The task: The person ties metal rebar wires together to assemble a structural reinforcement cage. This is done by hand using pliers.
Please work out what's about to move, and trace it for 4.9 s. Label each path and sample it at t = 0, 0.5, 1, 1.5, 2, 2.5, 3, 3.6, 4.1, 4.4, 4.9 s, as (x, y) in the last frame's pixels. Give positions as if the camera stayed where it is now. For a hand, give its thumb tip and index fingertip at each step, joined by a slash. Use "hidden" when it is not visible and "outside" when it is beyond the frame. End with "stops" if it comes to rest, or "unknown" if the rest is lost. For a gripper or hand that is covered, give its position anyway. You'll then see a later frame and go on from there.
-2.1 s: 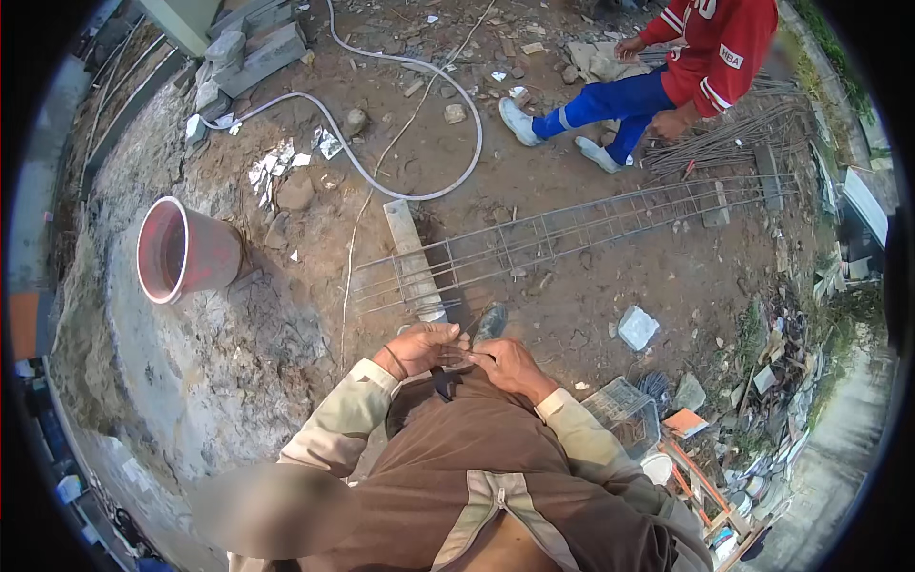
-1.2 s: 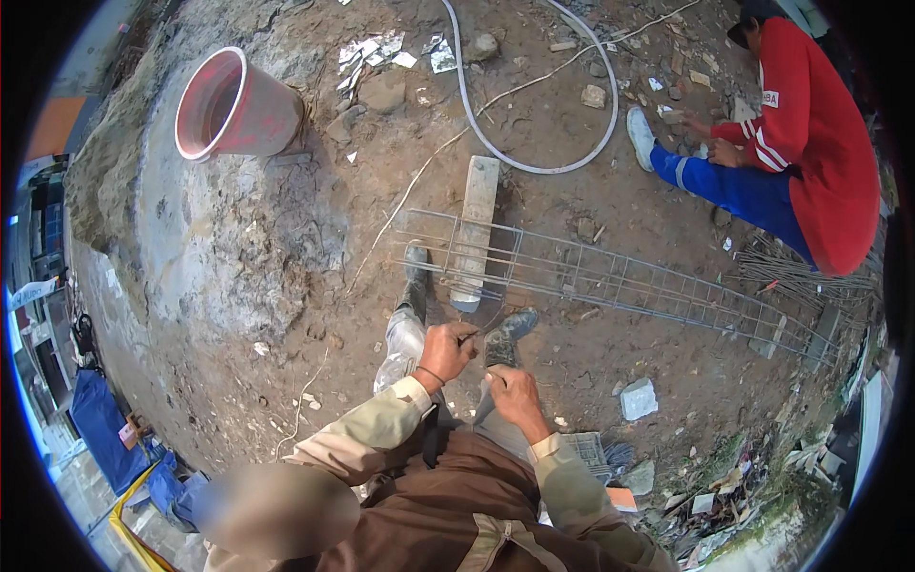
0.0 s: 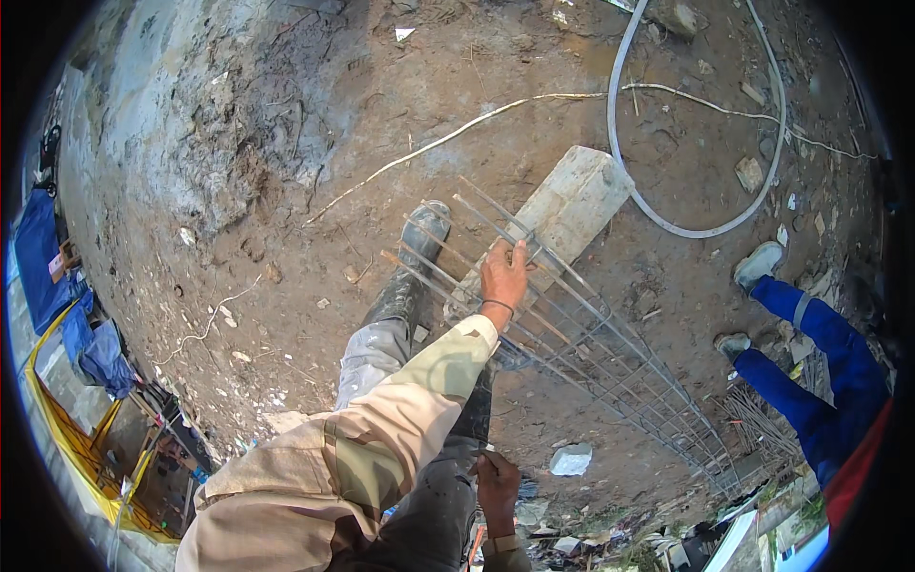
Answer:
long steel rebar cage: (608, 350) (620, 372) (623, 381) (615, 375) (617, 381) (604, 366) (609, 357) (618, 366) (609, 366) stops
thin tie wire: (479, 424) (484, 432) (583, 367) (584, 355) (585, 344) (585, 334) hidden hidden (521, 390) (486, 407) (475, 395)
left hand: (522, 241)/(521, 256) (552, 255)/(549, 247) (516, 223)/(512, 224) (512, 216)/(512, 219) (511, 216)/(518, 216) (517, 226)/(517, 224) (539, 242)/(539, 234) (545, 247)/(544, 240) (521, 247)/(504, 222) (508, 390)/(510, 379) (505, 207)/(504, 214)
right hand: (481, 459)/(477, 456) (488, 448)/(481, 446) (574, 366)/(560, 360) (610, 305)/(598, 309) (608, 304)/(598, 309) (600, 339)/(589, 335) (448, 416)/(449, 420) (460, 398)/(451, 407) (509, 410)/(501, 396) (472, 418)/(464, 415) (478, 417)/(472, 407)

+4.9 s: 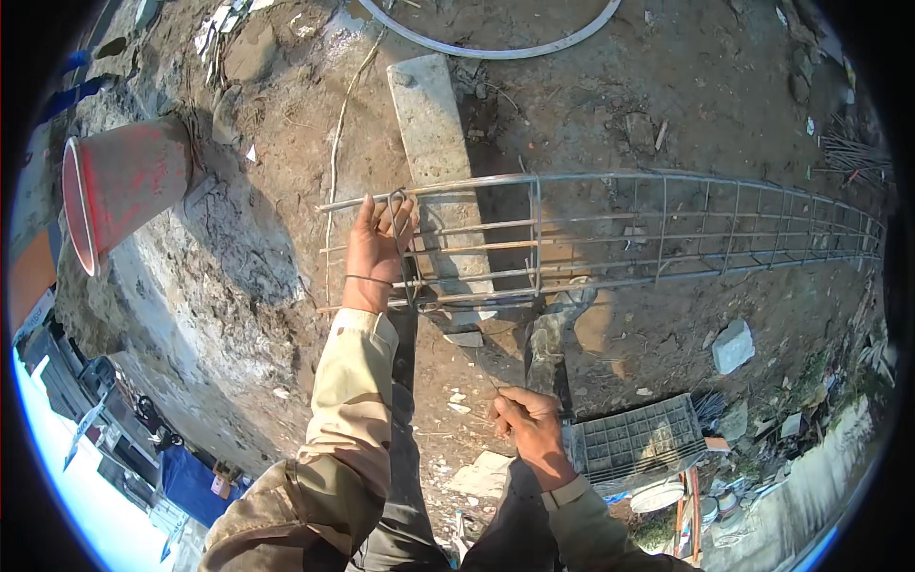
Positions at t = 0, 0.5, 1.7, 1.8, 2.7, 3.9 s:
long steel rebar cage: (629, 229) (629, 229) (629, 229) (629, 229) (629, 229) (661, 226)
thin tie wire: (479, 379) (401, 315) (415, 264) (415, 265) (415, 241) (423, 239)
left hand: (366, 198)/(383, 200) (390, 202)/(405, 202) (406, 228)/(396, 208) (405, 227)/(398, 210) (376, 204)/(393, 197) (406, 205)/(409, 204)
right hand: (497, 401)/(488, 393) (421, 339)/(415, 335) (426, 275)/(432, 273) (422, 283)/(431, 286) (419, 259)/(430, 269) (426, 278)/(435, 285)

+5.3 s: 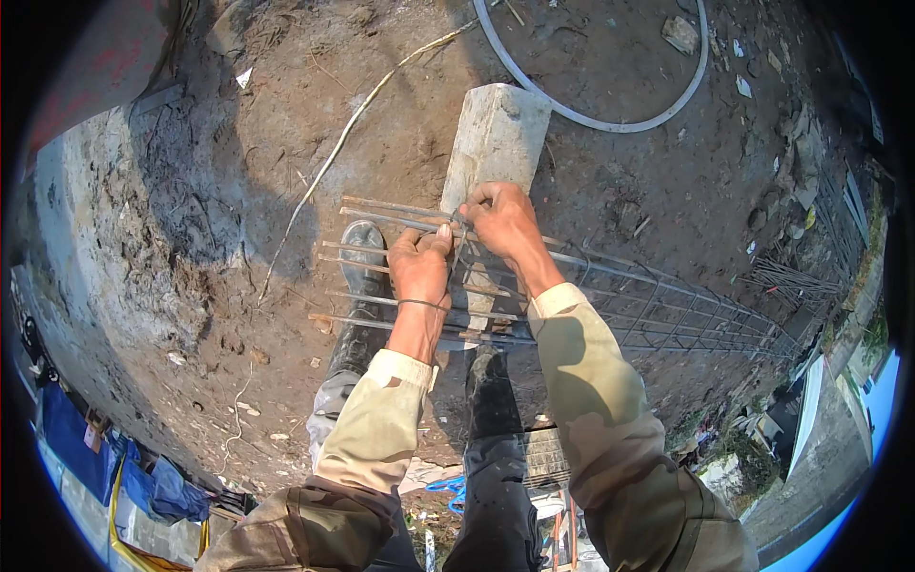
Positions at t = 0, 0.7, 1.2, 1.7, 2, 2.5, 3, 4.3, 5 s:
long steel rebar cage: (629, 303) (620, 298) (618, 298) (627, 301) (641, 304) (626, 297) (582, 316) (597, 299) (566, 299)
thin tie wire: (460, 236) (459, 253) (457, 243) (467, 281) (469, 244) (473, 236) hidden (494, 225) (450, 247)
left hand: (449, 228)/(446, 223) (466, 220)/(455, 226) (461, 226)/(449, 223) (460, 221)/(447, 215) (468, 223)/(453, 216) (462, 242)/(459, 233) (456, 234)/(464, 231) (481, 221)/(476, 220) (447, 221)/(451, 225)
right hand: (461, 209)/(470, 211) (482, 246)/(476, 242) (468, 232)/(470, 229) (522, 247)/(532, 235) (474, 210)/(486, 210) (478, 229)/(494, 232) (476, 241)/(481, 236) (510, 222)/(498, 218) (467, 226)/(474, 218)

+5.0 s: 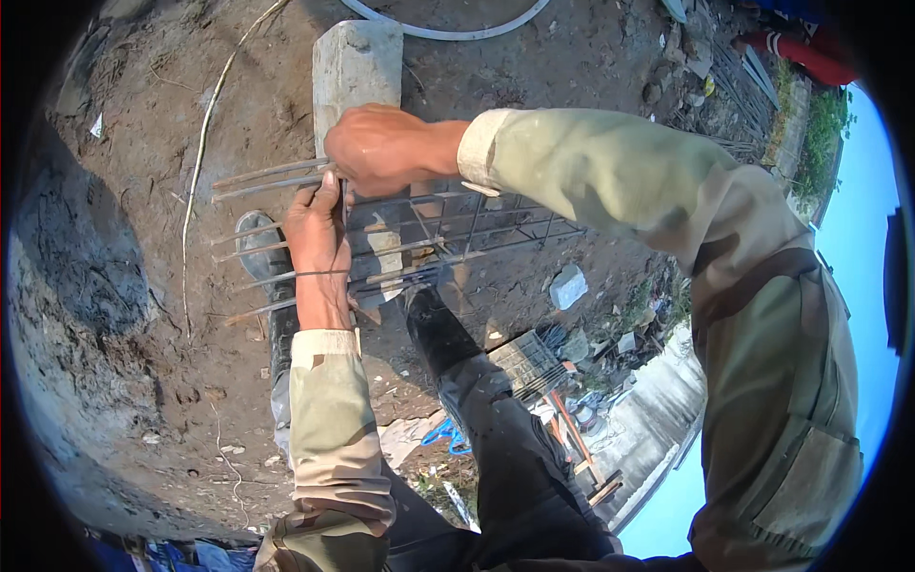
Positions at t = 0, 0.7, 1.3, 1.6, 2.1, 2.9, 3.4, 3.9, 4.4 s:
long steel rebar cage: (479, 214) (519, 205) (516, 220) stops
thin tie wire: (343, 200) (327, 211) (411, 240) (473, 224) (468, 197) (470, 199) (372, 190) (370, 176) (372, 172)
blue-handled pliers: (400, 280) (400, 280) (475, 337) (477, 111) (387, 123) (390, 127) (417, 111) (399, 125) (391, 117)
left hand: (332, 174)/(337, 177) (337, 188)/(327, 160) (422, 215)/(385, 174) (479, 224)/(449, 169) (441, 165)/(429, 126) (425, 156)/(427, 115) (455, 168)/(420, 125) (386, 173)/(366, 164) (390, 172)/(365, 163)
right hand: (352, 171)/(357, 161) (419, 297)/(415, 277) (486, 333)/(485, 321) (549, 125)/(525, 97) (474, 60)/(393, 43) (468, 73)/(430, 51) (485, 81)/(486, 62) (460, 108)/(495, 85) (469, 62)/(424, 46)

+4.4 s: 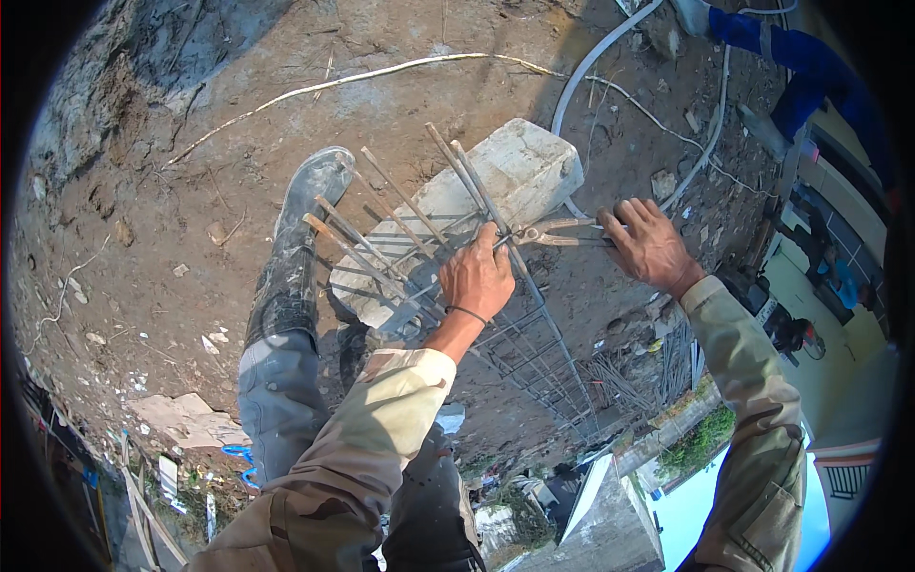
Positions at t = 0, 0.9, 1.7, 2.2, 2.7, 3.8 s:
thin tie wire: (500, 243) (533, 241) (536, 258) (586, 340) (449, 430) (485, 392)
blue-handled pliers: (560, 233) (580, 235) (586, 270) (587, 349) (451, 417) (488, 419)
left hand: (503, 252)/(488, 228) (542, 213)/(555, 215) (563, 226)/(578, 247) (579, 341)/(574, 334) (454, 411)/(457, 406) (488, 396)/(484, 394)
right hand: (614, 247)/(608, 217) (611, 258)/(617, 227) (605, 262)/(621, 294) (565, 378)/(548, 389) (423, 438)/(406, 428) (463, 424)/(461, 425)

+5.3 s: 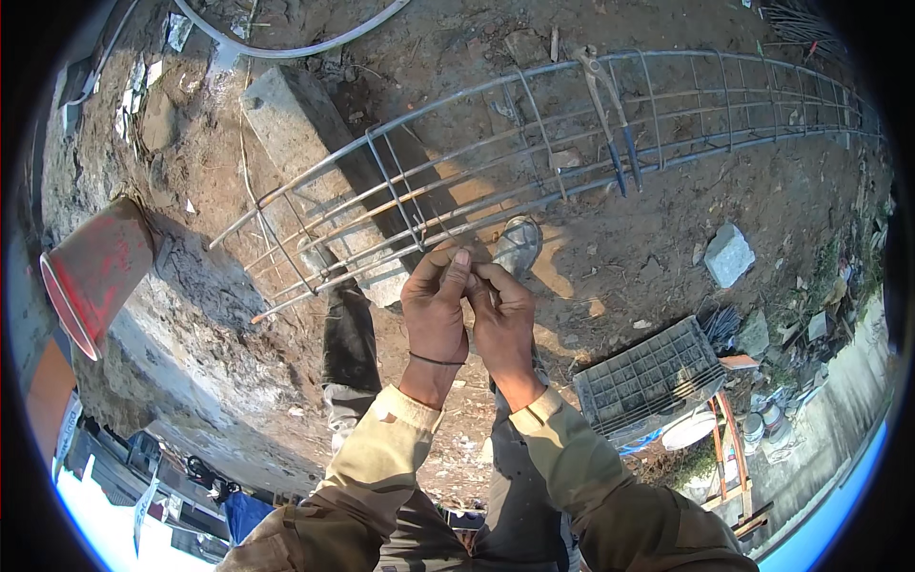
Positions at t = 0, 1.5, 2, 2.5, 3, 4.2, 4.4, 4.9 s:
thin tie wire: (469, 269) (507, 371) (502, 285) (469, 263) (514, 263) (520, 256) (515, 258) (530, 200)
left hand: (461, 260)/(465, 252) (531, 145)/(509, 157) (523, 123)/(497, 133) (520, 154)/(513, 154) (539, 166)/(519, 160) (540, 161)/(524, 156) (544, 161)/(525, 159) (539, 148)/(521, 160)
right hand: (470, 275)/(464, 270) (536, 291)/(526, 293) (527, 199)/(520, 206) (526, 180)/(529, 176) (539, 187)/(541, 183) (550, 159)/(554, 152) (557, 154)/(554, 154) (541, 152)/(544, 155)

